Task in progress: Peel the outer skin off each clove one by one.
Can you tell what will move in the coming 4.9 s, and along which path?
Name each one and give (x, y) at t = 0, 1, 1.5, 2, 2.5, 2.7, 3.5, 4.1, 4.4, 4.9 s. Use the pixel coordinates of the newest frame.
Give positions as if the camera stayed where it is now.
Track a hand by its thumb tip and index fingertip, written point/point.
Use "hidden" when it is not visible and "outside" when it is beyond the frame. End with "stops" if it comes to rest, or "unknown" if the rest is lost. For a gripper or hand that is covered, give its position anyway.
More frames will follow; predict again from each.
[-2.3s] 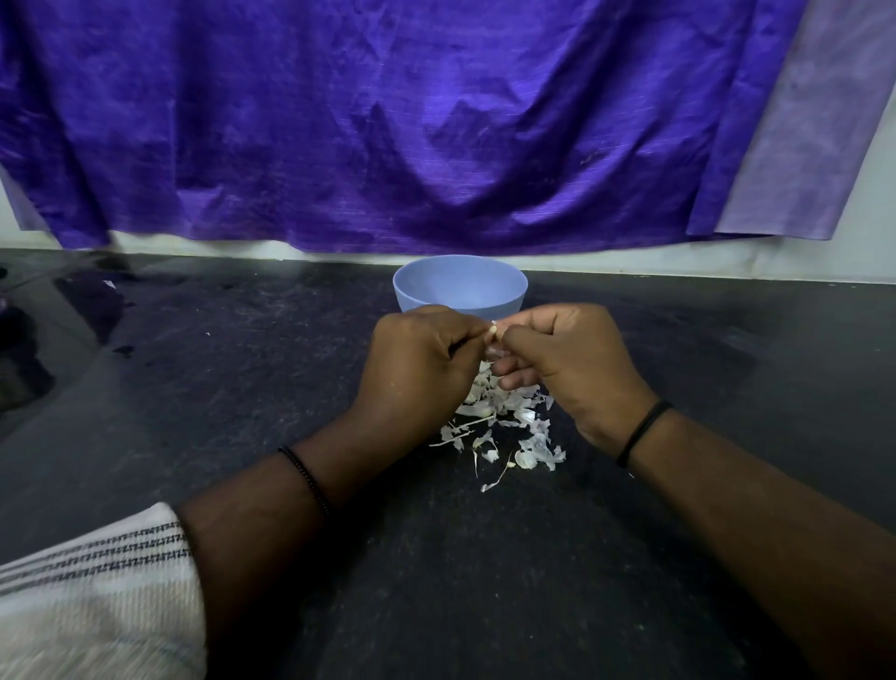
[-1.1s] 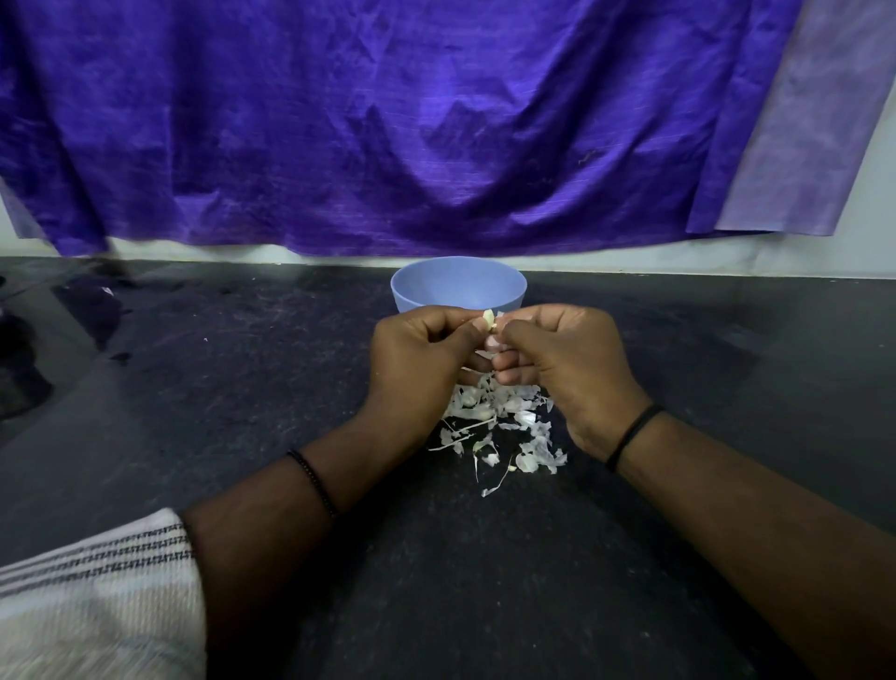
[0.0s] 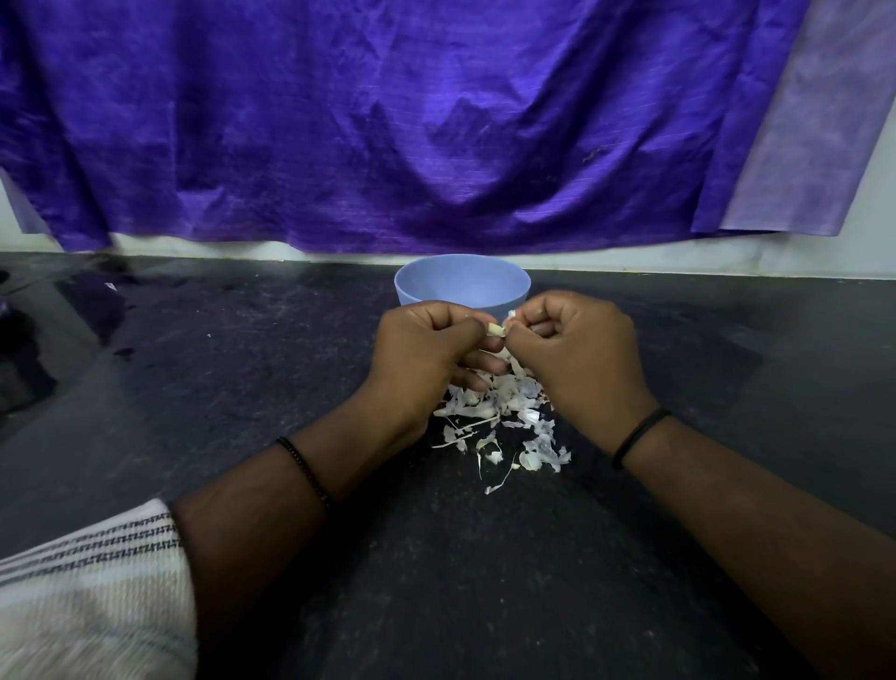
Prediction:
left hand: (481, 331)/(490, 332) (484, 331)/(494, 329) (466, 324)/(480, 322) (484, 328)/(494, 322) (491, 327)/(499, 319) (494, 325)/(505, 314) (486, 332)/(495, 345) (480, 321)/(485, 339) (486, 321)/(491, 342) (485, 331)/(497, 333)

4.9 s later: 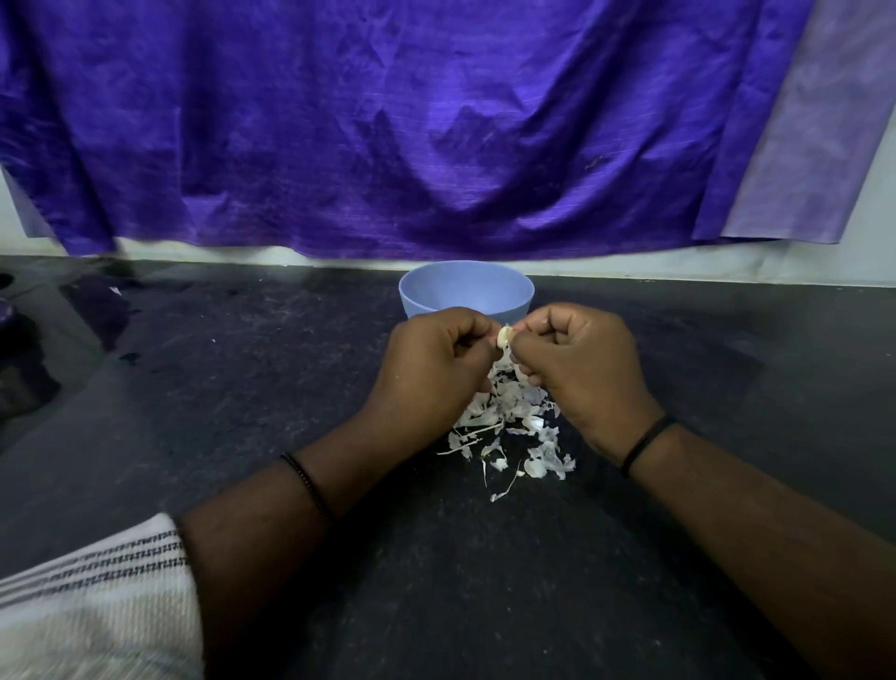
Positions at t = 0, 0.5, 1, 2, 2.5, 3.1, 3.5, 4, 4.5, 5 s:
small garlic clove: (504, 336) (502, 339) (491, 340) (496, 352) (502, 336) (463, 313) (476, 322) (493, 334) hidden hidden
left hand: (490, 339)/(501, 341) (486, 333)/(496, 346) (484, 333)/(489, 351) (486, 343)/(488, 366) (499, 340)/(498, 354) (458, 317)/(473, 321) (471, 324)/(473, 336) (479, 333)/(472, 352) (449, 328)/(440, 346) (467, 361)/(449, 368)
right hand: (505, 334)/(507, 337) (503, 334)/(505, 340) (528, 336)/(528, 337) (495, 346)/(504, 356) (509, 330)/(505, 342) (508, 318)/(501, 360) (500, 348)/(509, 352) (503, 331)/(500, 332) (485, 256)/(498, 274) (505, 369)/(513, 370)

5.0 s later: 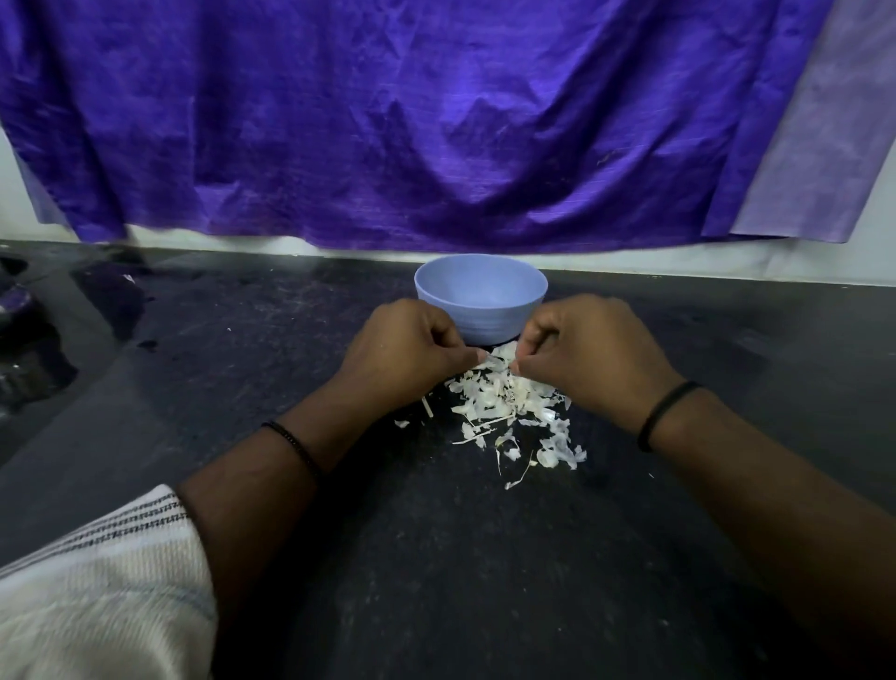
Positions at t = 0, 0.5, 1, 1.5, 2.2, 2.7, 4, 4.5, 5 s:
small garlic clove: hidden (495, 395) (502, 352) (501, 354) (516, 350) (508, 344) (507, 349) (504, 341) (505, 340)
left hand: (480, 353)/(462, 359) (472, 362)/(474, 365) (494, 356)/(491, 361) (489, 352)/(491, 370) (507, 344)/(516, 365) (496, 339)/(510, 341) (493, 347)/(501, 354) (483, 343)/(488, 356) (491, 341)/(494, 351)
right hand: (518, 362)/(525, 362) (493, 397)/(485, 389) (500, 362)/(512, 355) (507, 351)/(506, 358) (518, 350)/(523, 367) (518, 336)/(509, 337) (508, 343)/(503, 339) (512, 338)/(504, 333) (511, 335)/(509, 335)

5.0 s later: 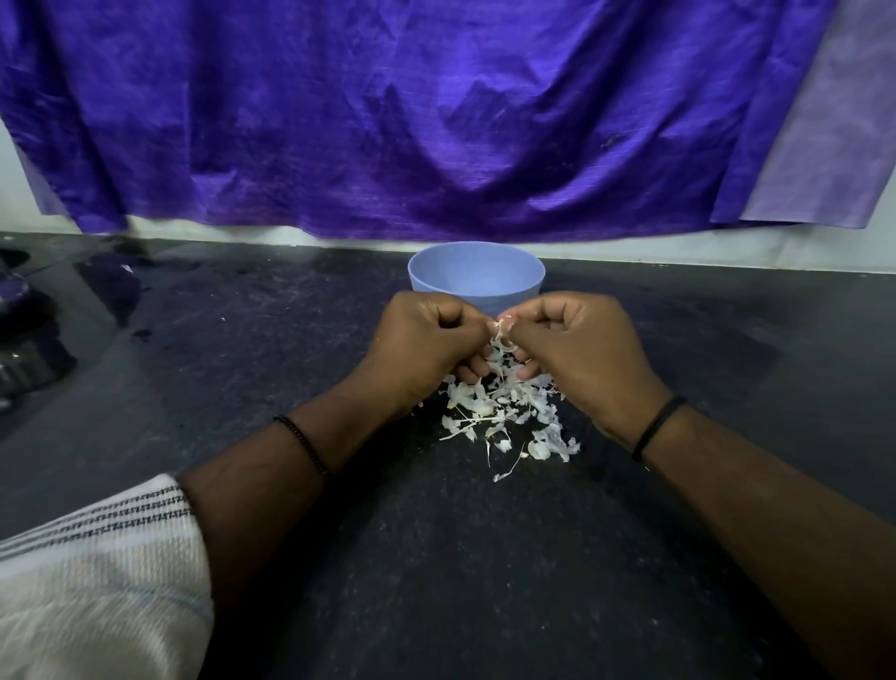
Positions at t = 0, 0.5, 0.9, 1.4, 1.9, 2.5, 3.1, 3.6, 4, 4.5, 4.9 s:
small garlic clove: (498, 328) (494, 324) (514, 329) (502, 317) (511, 303) (503, 316) stops
left hand: (484, 330)/(488, 340) (479, 326)/(480, 337) (510, 337)/(498, 319) (493, 314)/(498, 315) (479, 314)/(482, 327) (490, 329)/(495, 341) (499, 322)/(474, 349) (490, 324)/(494, 334) (494, 307)/(486, 335) (498, 306)/(489, 337) (478, 312)/(481, 323)
right hand: (505, 323)/(502, 324) (513, 312)/(503, 313) (515, 310)/(511, 317) (504, 320)/(504, 317) (516, 302)/(513, 299) (510, 316)/(511, 313) (512, 314)/(510, 311) (507, 322)/(506, 308) (508, 311)/(501, 308) (509, 314)/(501, 319) (498, 316)/(500, 317)

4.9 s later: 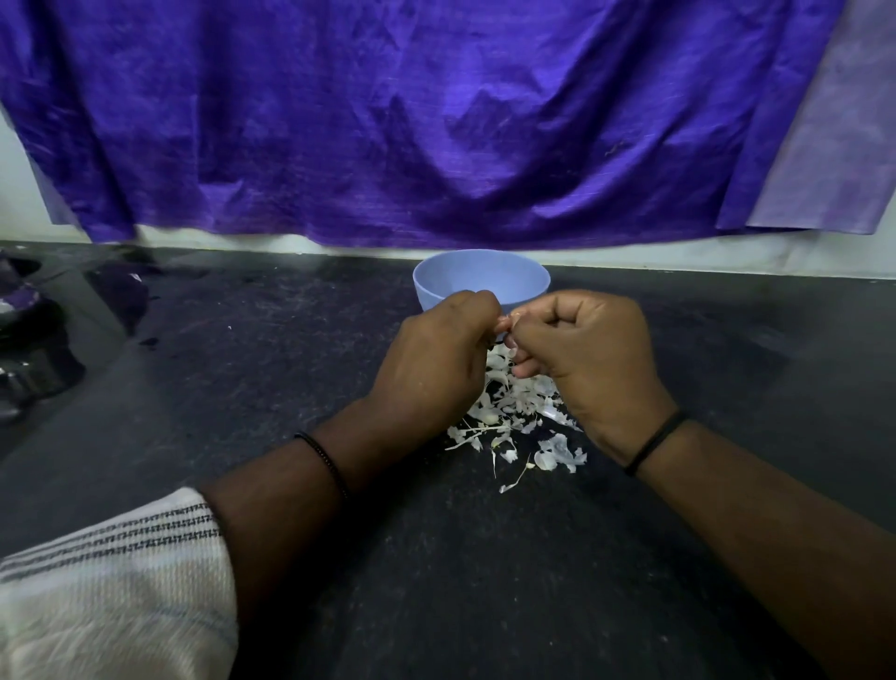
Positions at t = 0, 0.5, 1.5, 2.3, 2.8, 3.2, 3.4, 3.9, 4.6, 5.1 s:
small garlic clove: (508, 324) (508, 311) (509, 323) (491, 299) (507, 328) (513, 332) (511, 325) (494, 326) (505, 332) (507, 327)
left hand: (483, 322)/(487, 333) (494, 299)/(499, 340) (498, 311)/(495, 353) (483, 286)/(488, 332) (503, 326)/(498, 352) (509, 333)/(505, 346) (506, 328)/(495, 340) (488, 322)/(489, 337) (497, 332)/(494, 347) (505, 326)/(499, 341)
right hand: (503, 326)/(506, 327) (520, 320)/(509, 331) (515, 323)/(514, 331) (528, 325)/(528, 351) (516, 315)/(527, 325) (513, 337)/(513, 319) (517, 342)/(517, 313) (520, 340)/(520, 324) (510, 332)/(514, 344) (505, 331)/(513, 347)

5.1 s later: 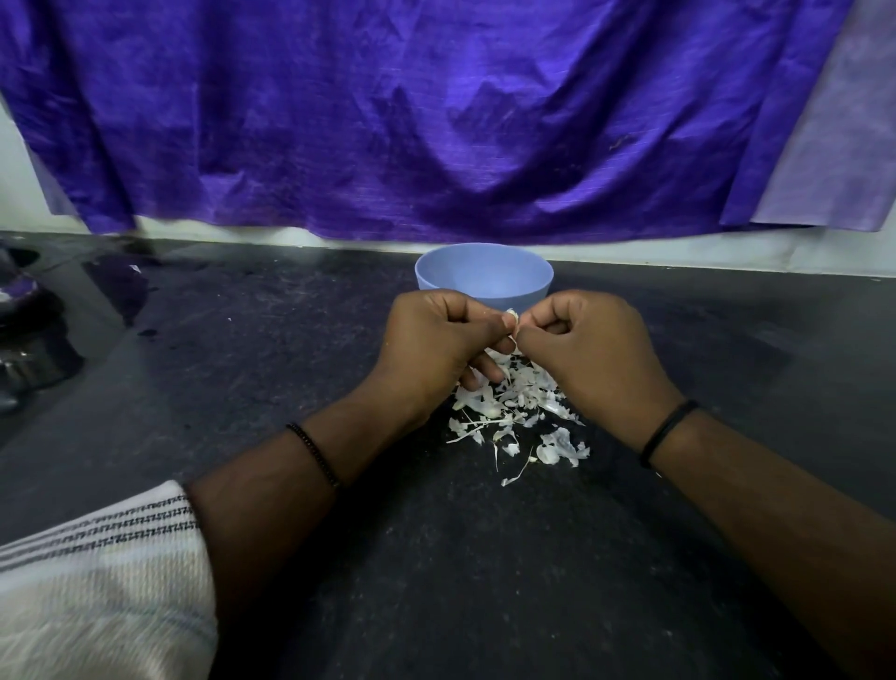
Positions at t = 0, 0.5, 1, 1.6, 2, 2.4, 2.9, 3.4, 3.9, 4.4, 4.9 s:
left hand: (508, 319)/(502, 333) (513, 321)/(512, 331) (507, 318)/(505, 337) (508, 326)/(504, 342) (501, 321)/(494, 339) (494, 319)/(487, 335) (483, 316)/(476, 327) (488, 338)/(469, 358) (463, 323)/(461, 337) (462, 334)/(450, 343) (465, 339)/(456, 350)
right hand: (509, 323)/(517, 340) (513, 327)/(529, 344) (535, 310)/(534, 323) (518, 320)/(517, 326) (527, 313)/(556, 343) (519, 333)/(540, 340) (510, 331)/(509, 320) (493, 236)/(513, 260) (513, 291)/(505, 296) (463, 401)/(484, 386) (529, 337)/(523, 343)

